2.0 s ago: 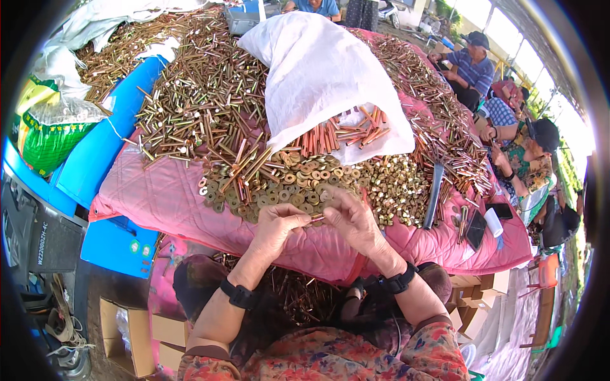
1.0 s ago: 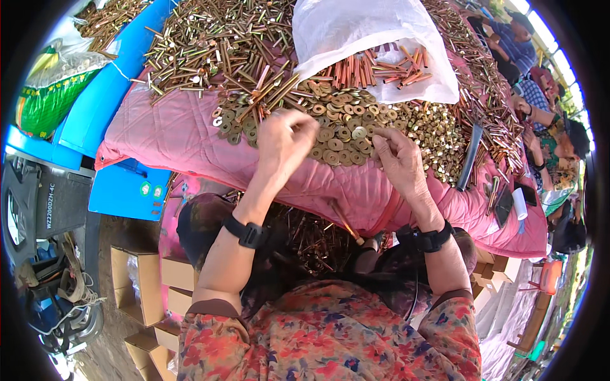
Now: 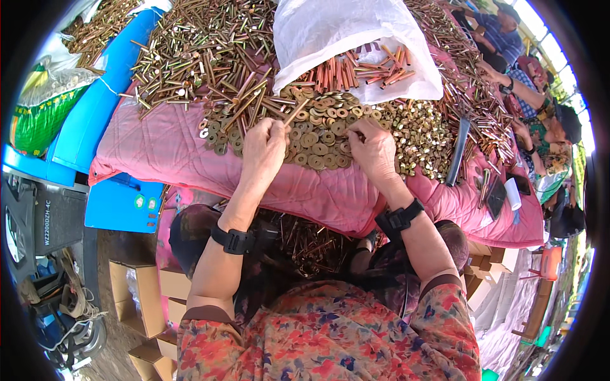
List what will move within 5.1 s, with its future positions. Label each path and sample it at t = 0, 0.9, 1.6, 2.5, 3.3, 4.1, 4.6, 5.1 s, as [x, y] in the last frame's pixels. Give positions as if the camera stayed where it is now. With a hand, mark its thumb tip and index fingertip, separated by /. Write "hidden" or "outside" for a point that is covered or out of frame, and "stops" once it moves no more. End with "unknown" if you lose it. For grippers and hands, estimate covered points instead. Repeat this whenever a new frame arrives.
brass-coloured bolt: [292, 116] [331, 142] [305, 128] [326, 137] [324, 141] [328, 147] [331, 152] [331, 152]
copper-coloured sleeve: hidden hidden hidden [351, 133] [330, 138] [331, 146] [334, 152] [335, 152]
brass washer: [359, 136] [345, 132] hidden hidden hidden hidden hidden hidden
left hand: [282, 122]/[287, 131] [324, 146]/[326, 156] [298, 133]/[303, 140] [314, 142]/[311, 146] [318, 144]/[316, 145] [317, 149]/[318, 148] stops
right hand: [353, 133]/[354, 132] [350, 135]/[352, 134] [342, 87]/[351, 77] [376, 138]/[368, 127] [389, 130]/[392, 128] [352, 147]/[348, 138] [351, 143]/[351, 130] [347, 145]/[353, 112]

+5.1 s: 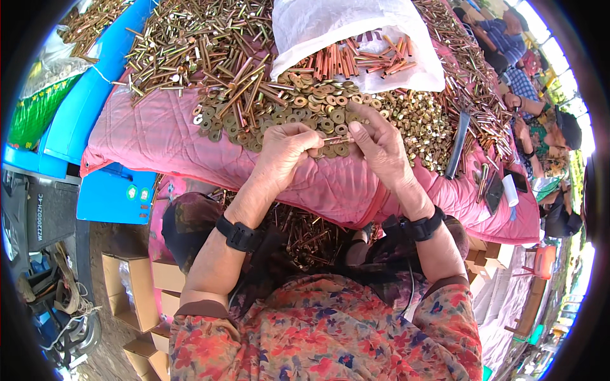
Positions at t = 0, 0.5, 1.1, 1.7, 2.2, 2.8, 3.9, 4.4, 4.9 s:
brass-coloured bolt: [331, 140] [331, 181] hidden hidden hidden hidden hidden hidden hidden
brass-coloured bolt: hidden hidden [265, 94] [329, 127] [314, 121] [311, 124] [321, 139] [320, 119] [332, 124]
copper-coloured sleeve: [335, 140] [333, 182] hidden hidden hidden hidden hidden hidden hidden
copper-coloured sleeve: hidden hidden hidden hidden hidden hidden [343, 132] [376, 92] [367, 116]
left hand: [319, 138]/[319, 138] [327, 151]/[328, 148] [270, 111]/[267, 114] [319, 128]/[323, 136] [305, 124]/[310, 131] [306, 123]/[308, 131] [321, 131]/[317, 128] [307, 123]/[308, 125] [322, 127]/[321, 129]
right hand: [348, 133]/[354, 99] [357, 125]/[353, 116] [321, 146]/[321, 133] [348, 114]/[343, 117] [373, 74]/[373, 69] [384, 86]/[375, 71] [361, 119]/[353, 123] [395, 85]/[386, 87] [386, 108]/[375, 109]

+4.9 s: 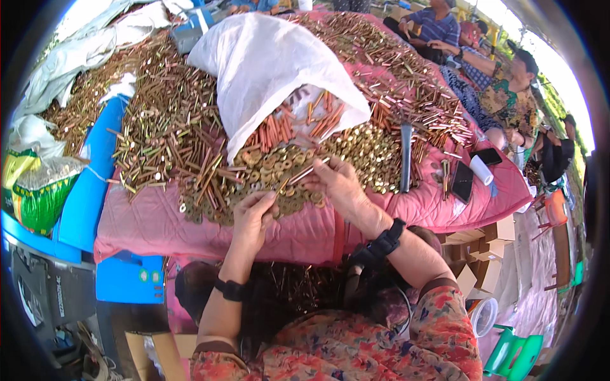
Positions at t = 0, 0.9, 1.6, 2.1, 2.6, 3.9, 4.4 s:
brass-coloured bolt: [280, 189] [287, 199] [282, 191] [269, 193] [270, 194] [274, 199] [277, 200]
copper-coloured sleeve: [305, 172] [291, 196] [284, 189] [271, 190] [271, 192] [277, 195] [279, 199]
left hand: [272, 194]/[273, 196] [280, 196]/[287, 200] [277, 195]/[278, 200] [263, 195]/[266, 201] [264, 197]/[267, 204] [271, 199]/[272, 201] [272, 206]/[270, 203]
right hand: [316, 160]/[311, 164] [308, 169]/[312, 171] [319, 165]/[319, 155] [354, 147]/[355, 141] [344, 164]/[347, 158] [315, 158]/[314, 153] [289, 195]/[286, 191]

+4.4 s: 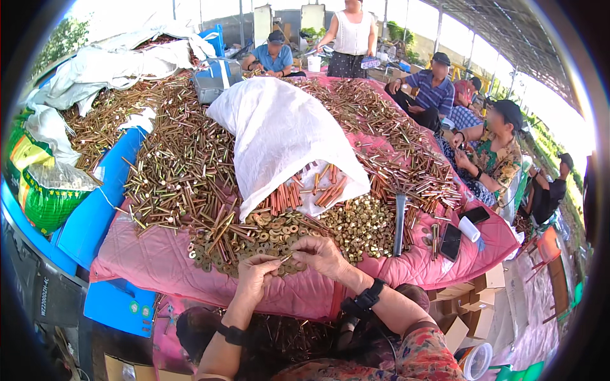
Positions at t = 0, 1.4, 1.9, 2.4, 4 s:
brass-coloured bolt: [283, 259] [256, 256] [276, 255] [283, 261] [292, 264]
copper-coloured sleeve: [285, 258] [258, 254] hidden hidden [293, 263]
left hand: [278, 264]/[277, 261] [261, 255]/[260, 255] [270, 257]/[269, 255] [278, 265]/[277, 263] [289, 267]/[287, 265]
right hand: [295, 255]/[292, 252] [359, 116]/[371, 110] [281, 252]/[279, 239] [293, 257]/[295, 262] [302, 260]/[303, 260]

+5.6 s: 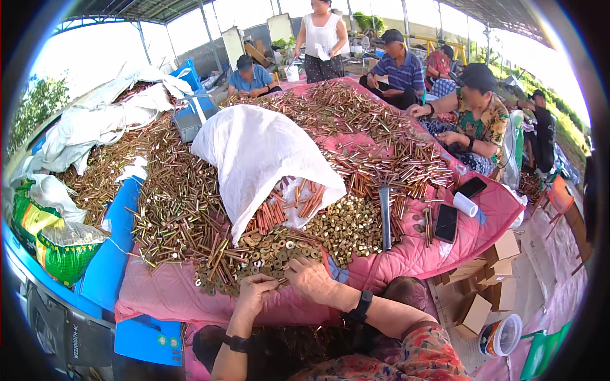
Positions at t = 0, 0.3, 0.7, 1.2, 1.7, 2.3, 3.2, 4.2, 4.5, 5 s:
brass-coloured bolt: [281, 280] [284, 279] [288, 267] [288, 275] [289, 274] [288, 279] [274, 275] [285, 279] stops
copper-coloured sleeve: hidden hidden hidden hidden hidden hidden [275, 273] [286, 278] stops
left hand: [275, 283]/[274, 282] [278, 279]/[277, 278] [280, 271]/[279, 268] [279, 276]/[280, 276] [282, 278]/[281, 277] [282, 278]/[281, 279] [268, 277]/[266, 278] [278, 281]/[277, 281] [281, 283]/[279, 283] [277, 280]/[277, 280]
right hand: [295, 282]/[290, 276] [296, 276]/[294, 270] [300, 268]/[299, 263] [297, 270]/[296, 267] [299, 275]/[297, 268] [297, 276]/[296, 271] [307, 257]/[308, 252] [292, 272]/[296, 274] [293, 273]/[300, 274] [292, 274]/[294, 271]

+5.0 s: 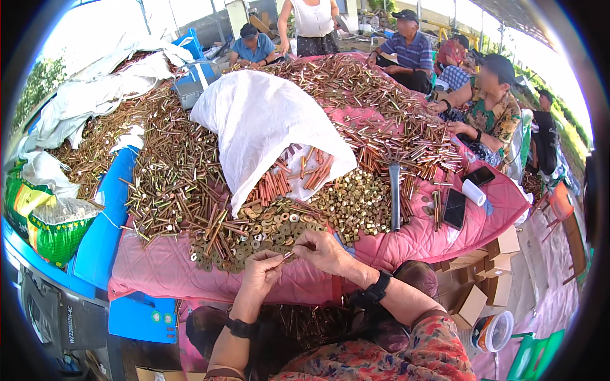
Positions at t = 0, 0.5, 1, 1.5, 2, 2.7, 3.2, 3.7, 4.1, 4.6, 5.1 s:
white woven sack: [271, 130] [271, 130] [271, 130] [271, 130] [271, 130] [271, 130] [271, 130] [271, 130] [270, 130] [262, 133] [302, 113]
brass-coloured bolt: [287, 256] [286, 256] [286, 258] [293, 257] [293, 255] [290, 260] [305, 289] hidden hidden hidden hidden
copper-coloured sleeve: [288, 255] [288, 255] [291, 256] [293, 257] [295, 255] [291, 260] [307, 290] hidden hidden hidden hidden
left hand: [280, 257]/[280, 257] [279, 258]/[279, 257] [279, 261]/[277, 260] [286, 261]/[284, 261] [284, 259]/[283, 258] [284, 262]/[282, 260] [274, 253]/[274, 248] [243, 237]/[245, 231] [252, 226]/[251, 214] [233, 210]/[230, 199] [248, 197]/[245, 186]
right hand: [296, 251]/[299, 248] [297, 252]/[299, 251] [294, 254]/[298, 250] [299, 251]/[301, 254] [300, 249]/[296, 245] [295, 256]/[291, 227] [307, 242]/[310, 235] [315, 222]/[316, 215] [261, 189]/[279, 174] [274, 139]/[271, 135] [329, 71]/[325, 72]

